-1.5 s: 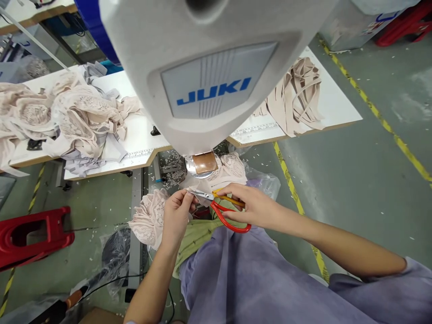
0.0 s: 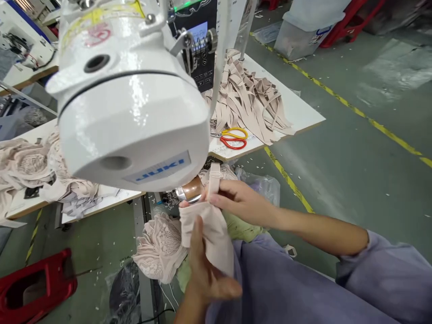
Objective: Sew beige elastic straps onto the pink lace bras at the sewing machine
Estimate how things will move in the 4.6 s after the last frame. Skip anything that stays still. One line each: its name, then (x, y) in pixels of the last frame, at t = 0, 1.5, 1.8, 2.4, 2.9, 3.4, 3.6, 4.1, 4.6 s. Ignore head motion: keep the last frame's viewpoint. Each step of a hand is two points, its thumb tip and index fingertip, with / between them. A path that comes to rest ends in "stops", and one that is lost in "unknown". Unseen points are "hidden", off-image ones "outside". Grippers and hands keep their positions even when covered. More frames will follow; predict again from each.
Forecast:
pink lace bra: (208, 229) hidden (223, 187) (198, 191) (198, 191) (200, 200) (223, 211) (252, 211) (247, 225)
left hand: (246, 269)/(188, 217) (200, 210)/(186, 186) (200, 208)/(186, 187) (197, 210)/(183, 188) (204, 211)/(185, 184) (209, 217)/(179, 190) (244, 239)/(221, 209) (237, 249)/(227, 220) (233, 234)/(233, 214)

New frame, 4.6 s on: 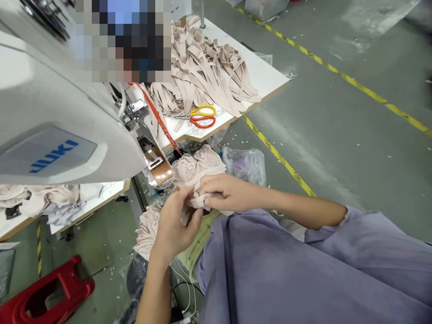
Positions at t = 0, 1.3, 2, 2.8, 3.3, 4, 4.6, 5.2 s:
pink lace bra: (200, 198) (245, 171) (159, 237) (152, 229) stops
pink lace bra: hidden (194, 167) (188, 187) (231, 186) (211, 193) (211, 198) (183, 179) (175, 194)
beige elastic strap: hidden hidden hidden hidden hidden (205, 167) (169, 151) hidden
left hand: (197, 209)/(194, 190) (169, 211)/(169, 203) (141, 257)/(143, 263) (202, 179)/(204, 180) (188, 191)/(188, 190) (208, 206)/(215, 222) (160, 185)/(161, 170) (156, 189)/(157, 177)
right hand: (205, 201)/(209, 206) (335, 94)/(293, 125) (184, 179)/(189, 173) (216, 148)/(221, 147) unknown

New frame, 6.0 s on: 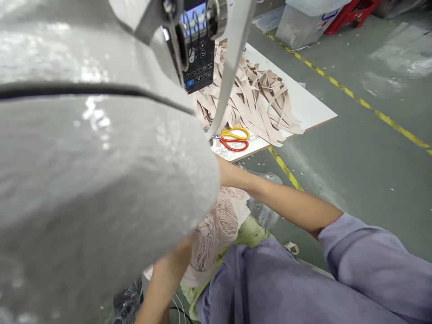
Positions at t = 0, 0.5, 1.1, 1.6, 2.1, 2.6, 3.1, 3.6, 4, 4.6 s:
pink lace bra: (216, 227) (214, 224) (212, 221) (212, 220) (214, 224) (224, 251) (217, 258) (212, 263) (207, 253) (207, 253)
beige elastic strap: hidden hidden (197, 187) (197, 187) (191, 183) (240, 165) hidden hidden hidden hidden
left hand: (192, 213)/(194, 202) (190, 212)/(193, 203) (184, 217)/(188, 207) (185, 215)/(190, 206) (184, 215)/(175, 213) (180, 267)/(178, 263) unknown
right hand: (190, 175)/(194, 175) (188, 175)/(194, 174) (183, 175)/(187, 172) (186, 174)/(189, 171) (189, 171)/(187, 171) (241, 142)/(240, 149) unknown

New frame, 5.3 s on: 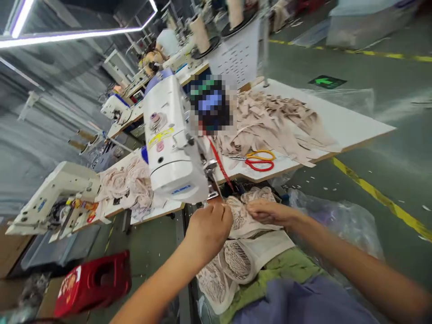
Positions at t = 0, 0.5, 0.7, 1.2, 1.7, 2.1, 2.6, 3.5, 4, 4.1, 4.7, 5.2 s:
black thread snips on red cord: hidden hidden hidden (256, 221) (231, 215) (245, 208) (240, 202) (284, 216) (232, 214) (233, 214) hidden hidden
left hand: (218, 214)/(226, 211) (207, 223)/(209, 223) (211, 221)/(212, 219) (217, 215)/(218, 214) (218, 216)/(219, 217) (205, 199)/(205, 205) (206, 198)/(205, 210) (229, 222)/(232, 218) (223, 211)/(225, 215) (224, 212)/(226, 216) (211, 200)/(214, 214) (210, 198)/(212, 213)

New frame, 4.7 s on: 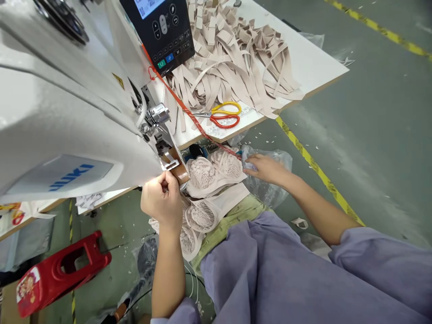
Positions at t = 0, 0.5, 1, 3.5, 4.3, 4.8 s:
pink lace bra: (201, 217) (201, 217) (201, 217) (245, 268) (192, 204) (188, 206)
beige elastic strap: hidden hidden hidden (200, 26) (179, 160) (179, 172)
left hand: (166, 176)/(171, 195) (165, 174)/(170, 194) (166, 171)/(166, 182) (202, 236)/(202, 223) (171, 194)/(168, 178) (173, 196)/(178, 185)
right hand: (244, 169)/(244, 163) (239, 172)/(238, 166) (180, 168)/(168, 167) (187, 13)/(201, 47) (175, 158)/(178, 155) (167, 155)/(166, 154)

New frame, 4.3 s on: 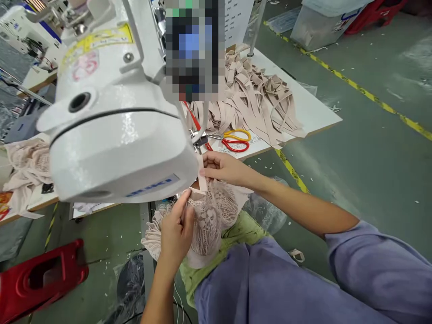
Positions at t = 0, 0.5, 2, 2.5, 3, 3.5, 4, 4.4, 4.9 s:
pink lace bra: (213, 221) (211, 224) (210, 214) (205, 212) (206, 210) (207, 209) (213, 201) (214, 198) (202, 207)
beige elastic strap: (202, 176) (199, 187) hidden (194, 180) (194, 179) (193, 177) (191, 176) stops
left hand: (190, 208)/(186, 191) (193, 210)/(196, 199) (191, 199)/(194, 194) (183, 205)/(188, 198) (187, 203)/(191, 196) (196, 209)/(185, 195) (210, 207)/(201, 188) (209, 204)/(202, 185) (174, 197)/(178, 195)
right hand: (199, 174)/(200, 171) (189, 169)/(188, 168) (190, 168)/(190, 168) (185, 167)/(184, 165) (189, 166)/(187, 165) (193, 165)/(192, 166) (191, 165)/(188, 164) (190, 163)/(187, 162) (189, 163)/(185, 161)

